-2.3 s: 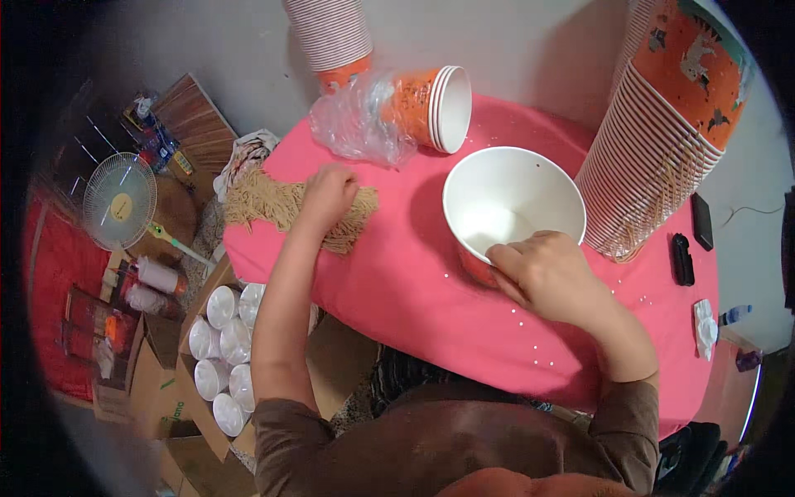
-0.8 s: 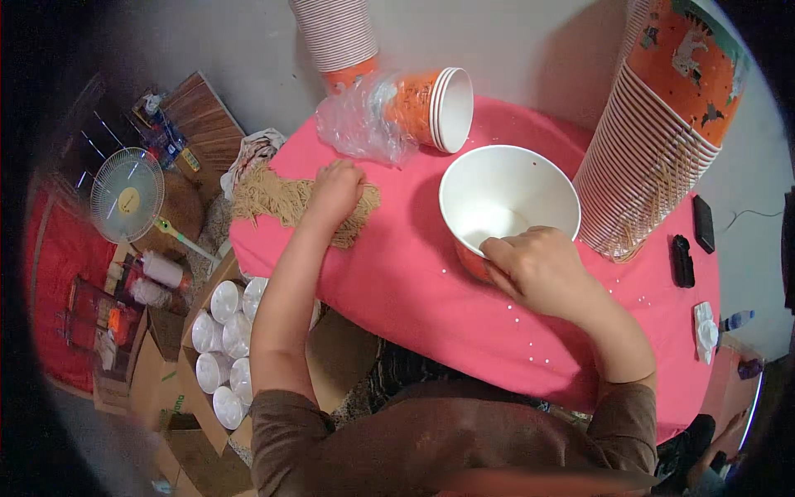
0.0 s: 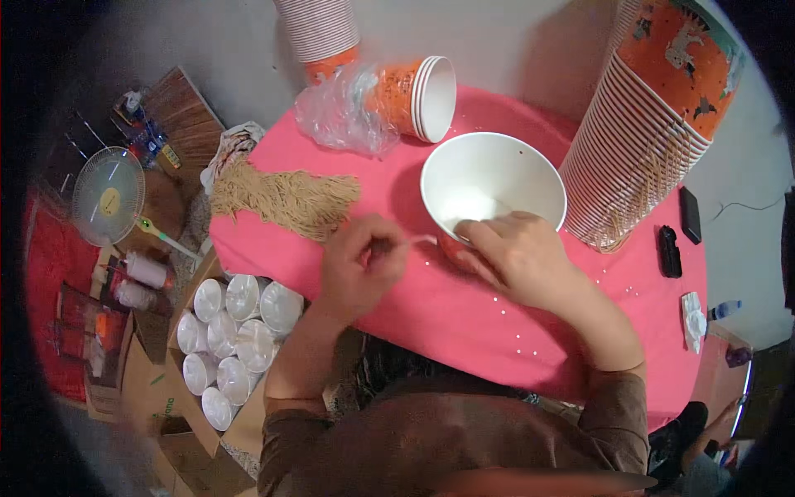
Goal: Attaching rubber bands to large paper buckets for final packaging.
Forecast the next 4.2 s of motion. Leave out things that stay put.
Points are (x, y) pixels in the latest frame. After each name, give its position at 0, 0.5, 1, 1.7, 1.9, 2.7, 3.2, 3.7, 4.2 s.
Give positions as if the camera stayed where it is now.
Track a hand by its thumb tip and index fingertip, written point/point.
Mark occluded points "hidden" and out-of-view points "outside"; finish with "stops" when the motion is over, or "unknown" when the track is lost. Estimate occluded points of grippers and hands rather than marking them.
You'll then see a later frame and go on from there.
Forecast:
tan string: (416, 240) (440, 248) (453, 243) (474, 204) (505, 206) (469, 250) (487, 251) (454, 248) (472, 229)
left hand: (397, 240)/(394, 239) (437, 253)/(432, 252) (448, 247)/(441, 248) (413, 243)/(401, 222) (376, 239)/(372, 225) (402, 250)/(408, 238) (454, 230)/(457, 221) (451, 232)/(457, 232) (445, 228)/(451, 227)
right hand: (468, 253)/(473, 238) (486, 224)/(490, 220) (477, 231)/(468, 225) (553, 186)/(557, 180) (665, 190)/(671, 187) (549, 255)/(548, 241) (520, 252)/(521, 245) (513, 210)/(510, 194) (497, 243)/(504, 232)

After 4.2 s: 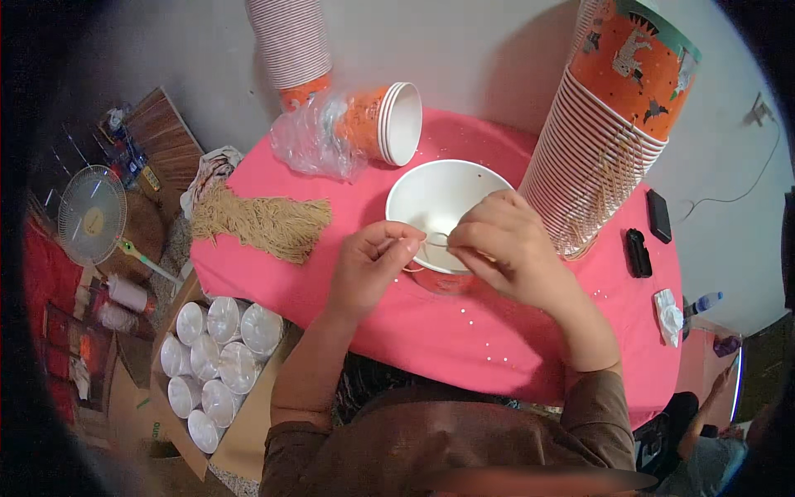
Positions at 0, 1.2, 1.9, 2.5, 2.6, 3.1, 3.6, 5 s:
orange paper bucket: (445, 221) (452, 216) (456, 211) (455, 213) (456, 214) (446, 227) (447, 225) (436, 198)
tan string: (435, 244) (433, 266) (427, 265) (426, 262) (427, 261) (432, 255) (436, 255) (461, 220)
left hand: (411, 244)/(417, 244) (425, 269)/(425, 264) (410, 265)/(411, 265) (413, 272)/(416, 263) (411, 270)/(414, 262) (404, 264)/(403, 252) (419, 263)/(416, 258) (452, 292)/(468, 297)
right hand: (458, 255)/(463, 245) (440, 267)/(448, 267) (431, 280)/(428, 265) (440, 268)/(442, 262) (444, 267)/(446, 259) (458, 261)/(456, 249) (462, 267)/(456, 247) (516, 214)/(503, 209)

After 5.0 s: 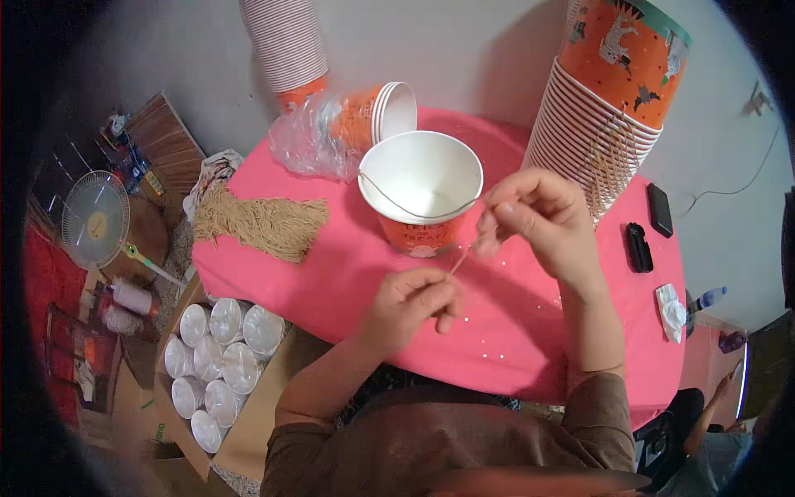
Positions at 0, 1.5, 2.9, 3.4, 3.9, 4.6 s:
orange paper bucket: (420, 193) (420, 193) (454, 200) (456, 199) (463, 207) (466, 203)
tan string: (447, 215) (429, 219) (450, 188) (455, 187) (466, 189) (464, 192)
left hand: (442, 287)/(459, 293) (410, 241)/(405, 220) (412, 277)/(417, 268) (416, 278)/(421, 267) (423, 263)/(418, 249) (425, 260)/(420, 259)
right hand: (501, 206)/(487, 201) (504, 186)/(504, 187) (460, 266)/(462, 258) (456, 268)/(457, 259) (461, 274)/(454, 261) (457, 258)/(455, 250)

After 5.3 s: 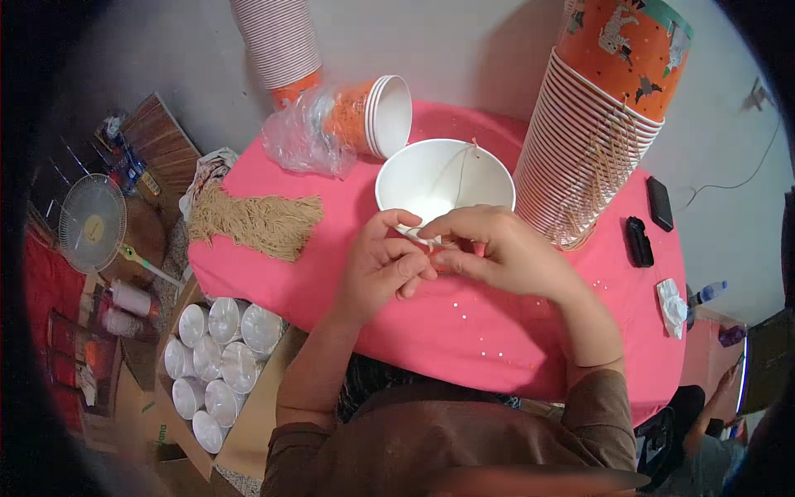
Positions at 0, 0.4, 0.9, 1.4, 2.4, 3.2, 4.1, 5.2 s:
orange paper bucket: (445, 196) (444, 201) (446, 200) (445, 195) (442, 177) (439, 189) (442, 179) (443, 179)
tan string: (457, 186) (457, 188) (459, 185) (459, 182) (452, 158) (447, 176) (455, 166) (459, 161)
left hand: (416, 254)/(413, 225) (418, 256)/(423, 241) (403, 241)/(408, 232) (403, 239)/(409, 230) (414, 229)/(416, 226) (403, 225)/(407, 226) (405, 240)/(402, 230) (393, 225)/(395, 229)
right hand: (444, 257)/(436, 245) (457, 230)/(456, 226) (434, 281)/(440, 253) (429, 268)/(438, 256) (430, 219)/(419, 211) (433, 219)/(438, 209) (413, 226)/(417, 218) (410, 231)/(410, 220)

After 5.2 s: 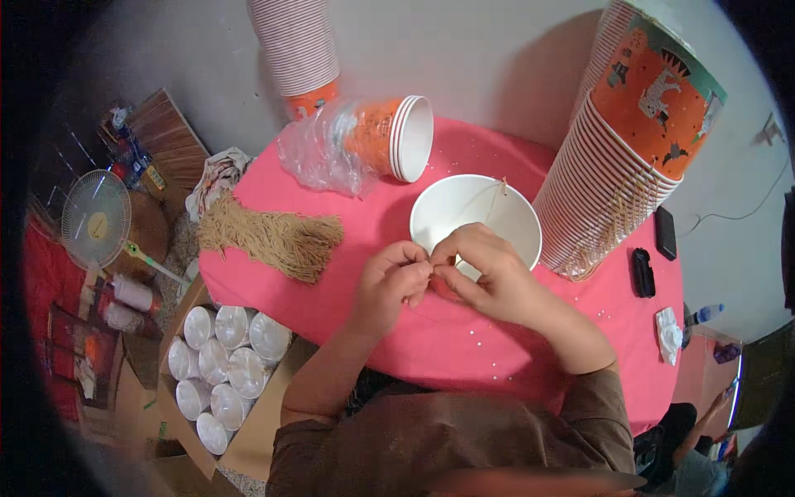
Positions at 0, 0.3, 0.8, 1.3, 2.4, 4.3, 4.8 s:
orange paper bucket: (473, 224) (473, 223) (473, 226) (470, 230) (468, 236) (695, 69) (644, 92)
tan string: (489, 207) (488, 207) (487, 209) (490, 217) (475, 267) hidden (686, 138)
left hand: (422, 264)/(423, 268) (419, 262)/(428, 263) (433, 269)/(432, 265) (426, 275)/(426, 272) (446, 286)/(443, 282) (418, 229)/(420, 222) (421, 233)/(422, 226)
right hand: (440, 274)/(442, 265) (446, 272)/(446, 265) (448, 268)/(450, 263) (471, 262)/(475, 250) (501, 264)/(503, 255) unknown

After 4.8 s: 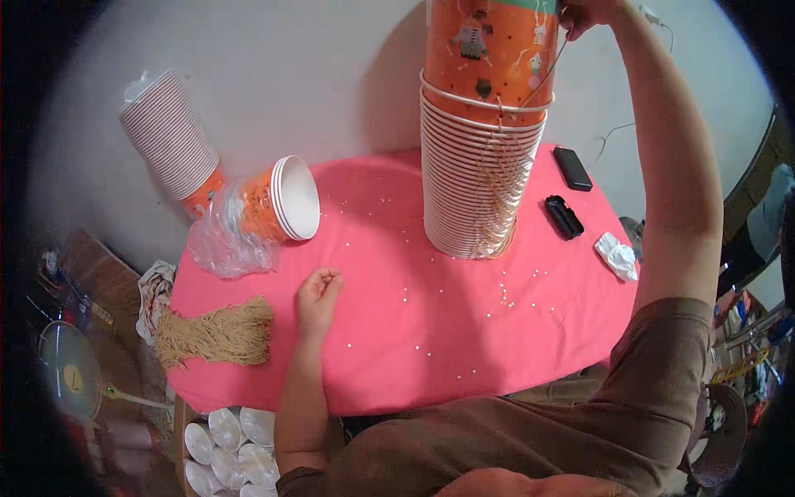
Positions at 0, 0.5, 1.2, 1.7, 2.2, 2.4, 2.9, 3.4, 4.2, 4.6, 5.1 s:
orange paper bucket: (298, 198) (298, 198) (299, 192) (333, 191) (332, 178) (319, 177) (350, 206) (366, 272) (349, 282) stops
short stack of nested orange buckets: (262, 204) (262, 204) (261, 208) (287, 212) (305, 218) (276, 205) (288, 200) stops
clear plastic bag: (226, 237) (226, 237) (226, 237) (236, 237) (254, 222) (237, 222) (229, 212) stops
tan string: hidden hidden hidden hidden hidden hidden hidden hidden (262, 326) (347, 339) (350, 337)
left hand: (338, 277)/(337, 271) (339, 276)/(338, 272) (303, 267)/(272, 239) (313, 269)/(276, 240) (322, 269)/(280, 239) (332, 269)/(300, 234) (315, 273)/(301, 259) (267, 304)/(264, 301) (277, 317)/(271, 312) (348, 345)/(334, 325) (341, 351)/(336, 325)
right hand: outside/(547, 10) outside (293, 238)/(297, 234) (337, 236)/(338, 226) (335, 227)/(338, 217) (312, 220)/(312, 212) (382, 243)/(373, 228) (379, 325)/(385, 307) (358, 330)/(352, 312) (357, 350)/(342, 335) (360, 343)/(371, 339)

